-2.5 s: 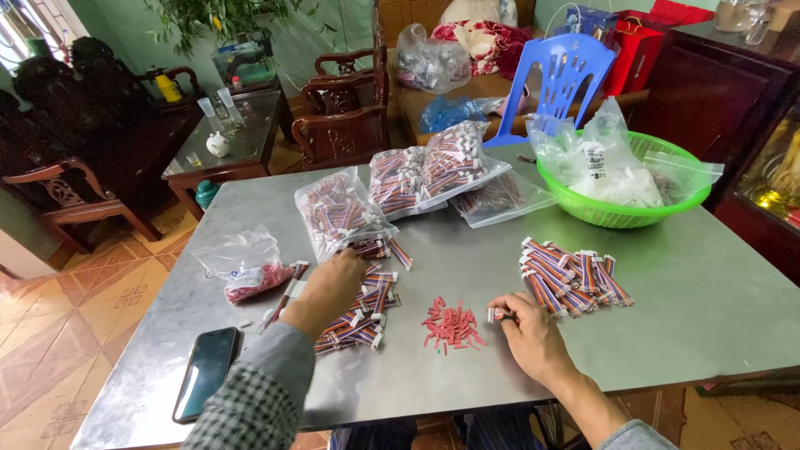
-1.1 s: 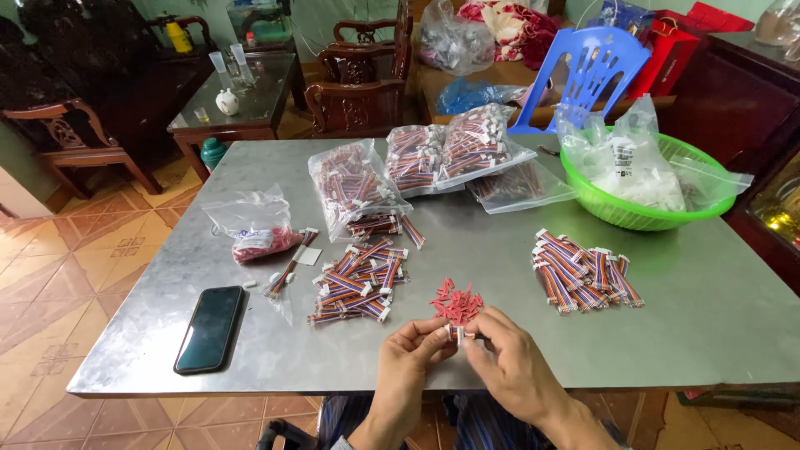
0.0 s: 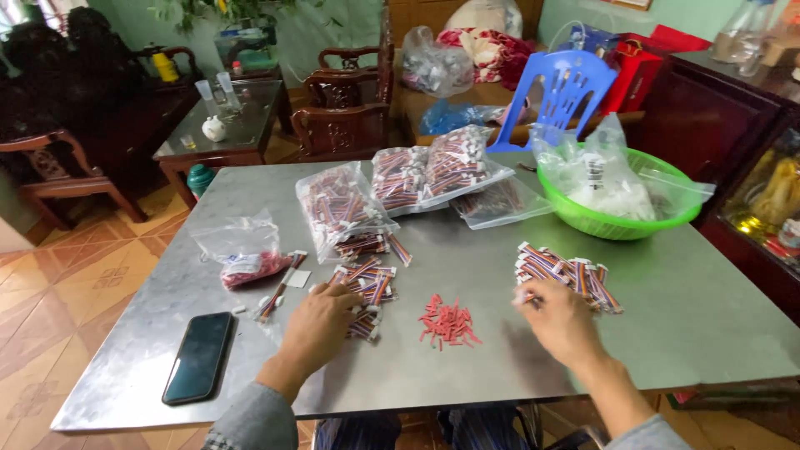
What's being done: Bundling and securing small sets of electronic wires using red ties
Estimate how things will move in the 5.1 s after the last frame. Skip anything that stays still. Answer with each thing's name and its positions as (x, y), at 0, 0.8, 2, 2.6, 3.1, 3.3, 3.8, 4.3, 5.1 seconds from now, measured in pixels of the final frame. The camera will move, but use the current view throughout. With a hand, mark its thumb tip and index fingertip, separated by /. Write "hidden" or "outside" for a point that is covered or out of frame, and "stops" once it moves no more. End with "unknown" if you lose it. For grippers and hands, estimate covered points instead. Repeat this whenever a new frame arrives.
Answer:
white connector with short dark wires: (526, 297) (464, 303) (452, 345) (492, 316) (517, 298) (495, 311) (488, 336) (493, 338) (452, 348)
multicolored ribbon cable with white plug: hidden (391, 320) (441, 342) (442, 343) (505, 289) (509, 279) stops
multicolored ribbon cable with white plug: hidden hidden hidden hidden hidden hidden hidden (435, 313) (447, 340)
left hand: (354, 312)/(364, 301) (361, 320)/(358, 311) (434, 341)/(438, 334) (441, 348)/(440, 343) (356, 310)/(354, 283) (357, 308)/(359, 301) (366, 287)/(374, 280) (412, 333)/(410, 322) (439, 342)/(442, 333)
right hand: (520, 303)/(517, 300) (471, 302)/(465, 302) (444, 363)/(444, 346) (448, 353)/(456, 364) (501, 307)/(514, 276) (487, 319)/(487, 320) (480, 345)/(485, 345) (488, 333)/(476, 327) (442, 367)/(434, 339)

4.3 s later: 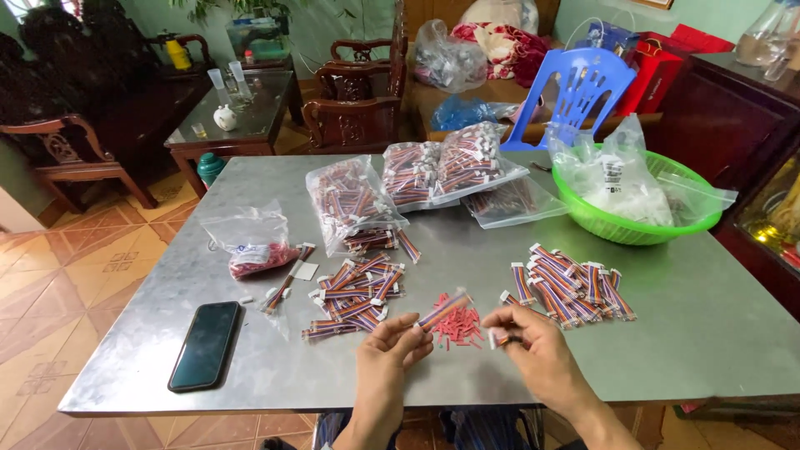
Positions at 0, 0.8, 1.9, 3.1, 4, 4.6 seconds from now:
white connector with short dark wires: (500, 339) (459, 347) (510, 318) (504, 334) (455, 345) hidden
multicolored ribbon cable with white plug: (442, 311) (454, 339) (498, 308) hidden hidden hidden
multicolored ribbon cable with white plug: hidden hidden hidden (416, 293) (452, 339) (454, 345)
left hand: (419, 330)/(417, 319) (445, 341)/(449, 332) (410, 321)/(400, 298) (393, 307)/(392, 297) (447, 341)/(449, 332) (453, 345)/(451, 341)
right hand: (495, 334)/(484, 327) (448, 366)/(440, 338) (513, 323)/(513, 321) (488, 335)/(482, 326) (448, 364)/(439, 327) (461, 349)/(472, 364)

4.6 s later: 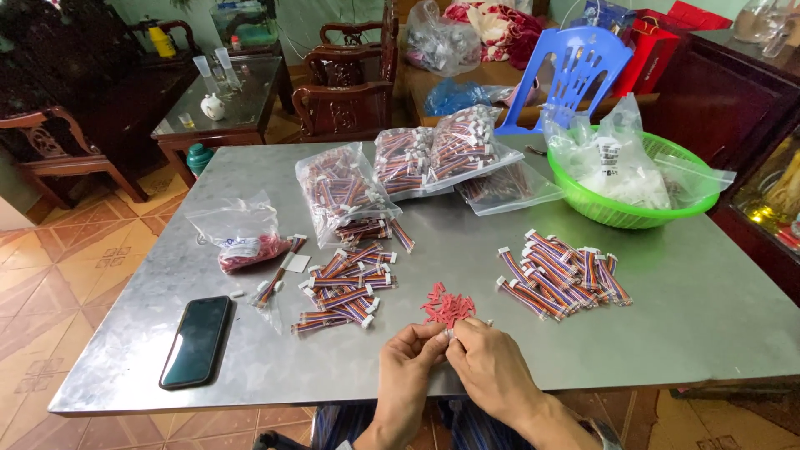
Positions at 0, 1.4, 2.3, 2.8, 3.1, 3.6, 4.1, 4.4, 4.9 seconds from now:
white connector with short dark wires: hidden (490, 313) (459, 337) (457, 331) (461, 333) (466, 335) (494, 318) (481, 321) (491, 313)
multicolored ribbon cable with white plug: hidden (382, 267) (449, 326) (450, 330) (448, 329) (453, 327) hidden hidden hidden
left hand: (447, 335)/(446, 330) (359, 257)/(368, 255) (440, 325)/(441, 316) (442, 329)/(444, 320) (448, 331)/(448, 323) (445, 326)/(446, 319) (317, 282)/(330, 279) (340, 278)/(344, 263) (410, 311)/(409, 299)
right hand: (455, 338)/(467, 353) (496, 316)/(477, 310) (453, 337)/(441, 317) (461, 330)/(475, 345) (453, 332)/(465, 348) (475, 341)/(461, 331) (487, 324)/(481, 322) (478, 326)/(477, 323) (500, 318)/(480, 312)

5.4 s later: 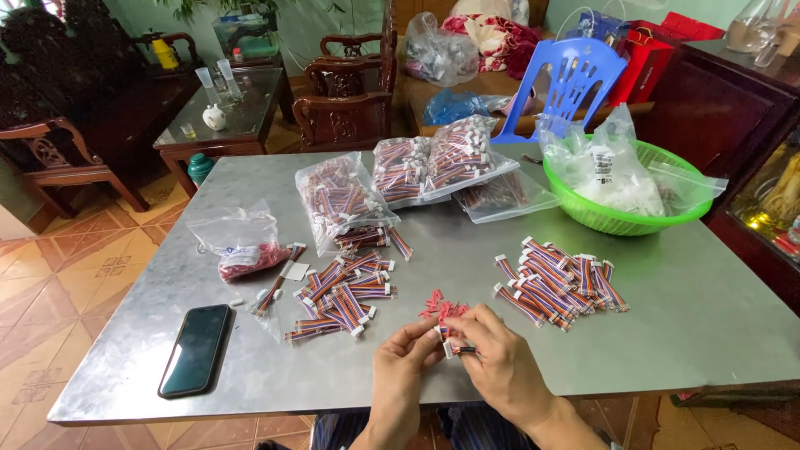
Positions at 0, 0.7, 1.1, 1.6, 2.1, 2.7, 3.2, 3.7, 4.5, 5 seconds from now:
white connector with short dark wires: (456, 350) (454, 339) (483, 320) (516, 298) (484, 339) (471, 337) (460, 353) (452, 350) (454, 340) (463, 333)
multicolored ribbon cable with white plug: (446, 331) (446, 337) (447, 337) (501, 291) hidden hidden hidden hidden hidden hidden
multicolored ribbon cable with white plug: hidden hidden hidden hidden hidden (369, 284) (443, 328) (446, 337) stops
left hand: (437, 332)/(439, 318) (439, 335)/(441, 329) (446, 341)/(446, 334) (387, 322)/(393, 306) (363, 319)/(360, 320) (344, 277)/(352, 271) (428, 329)/(429, 318) (441, 339)/(444, 331) stops
right hand: (479, 348)/(446, 320) (458, 339)/(473, 356) (453, 343)/(465, 357) (516, 306)/(515, 301) (479, 343)/(470, 339) (476, 336)/(469, 330) (474, 346)/(448, 315) (448, 357)/(435, 323) (462, 344)/(479, 358) (456, 344)/(472, 361)

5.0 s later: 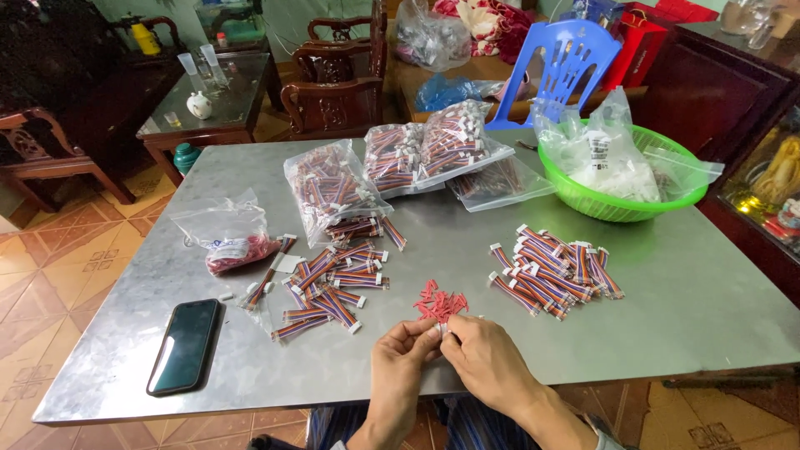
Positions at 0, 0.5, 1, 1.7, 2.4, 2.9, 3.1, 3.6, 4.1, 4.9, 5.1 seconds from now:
white connector with short dark wires: (458, 323) (468, 316) (477, 322) (486, 323) (488, 311) (469, 343) (458, 346) (448, 341) (471, 330) (501, 315) (482, 324)
multicolored ribbon cable with white plug: hidden hidden hidden hidden (405, 280) (450, 314) (445, 325) (444, 329) (447, 328) hidden hidden
left hand: (439, 330)/(440, 324) (428, 329)/(431, 319) (360, 297)/(365, 298) (349, 285)/(360, 283) (379, 293)/(380, 281) (424, 322)/(425, 314) (432, 326)/(433, 316) (437, 326)/(440, 318) (445, 331)/(445, 322) (358, 356)/(353, 349) (353, 346)/(351, 344)
right hand: (451, 334)/(467, 350) (470, 322)/(468, 323) (464, 332)/(468, 329) (484, 327)/(479, 328) (493, 314)/(471, 302) (464, 335)/(443, 323) (460, 331)/(449, 312) (438, 354)/(430, 310) (455, 332)/(469, 347) (491, 322)/(481, 316) (483, 329)/(461, 325)

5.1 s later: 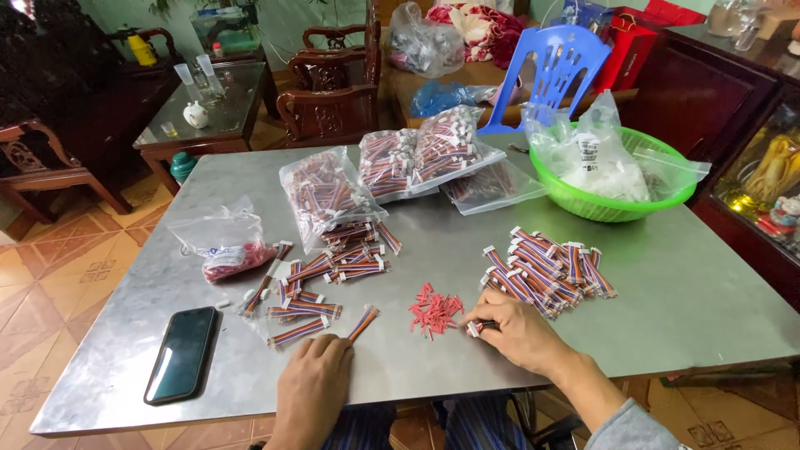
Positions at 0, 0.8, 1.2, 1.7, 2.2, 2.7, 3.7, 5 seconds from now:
white connector with short dark wires: (479, 326) (512, 311) (509, 321) (458, 346) (450, 337) (449, 337) (514, 292) (461, 335)
multicolored ribbon cable with white plug: (361, 325) (345, 301) (368, 301) (438, 324) (438, 332) (440, 336) hidden hidden
multicolored ribbon cable with white plug: (298, 333) (298, 333) (298, 333) (298, 333) (298, 333) (298, 333) (306, 331) (423, 308)
left hand: (351, 350)/(349, 348) (330, 339)/(341, 318) (359, 305)/(360, 295) (420, 324)/(425, 313) (428, 331)/(431, 323) (431, 333)/(434, 325) (321, 332)/(319, 325) (397, 320)/(396, 308)
right hand: (479, 331)/(458, 328) (510, 312)/(494, 302) (495, 322)/(487, 313) (471, 338)/(447, 315) (435, 358)/(434, 325) (453, 338)/(472, 356) (505, 299)/(504, 296) (454, 332)/(434, 317)

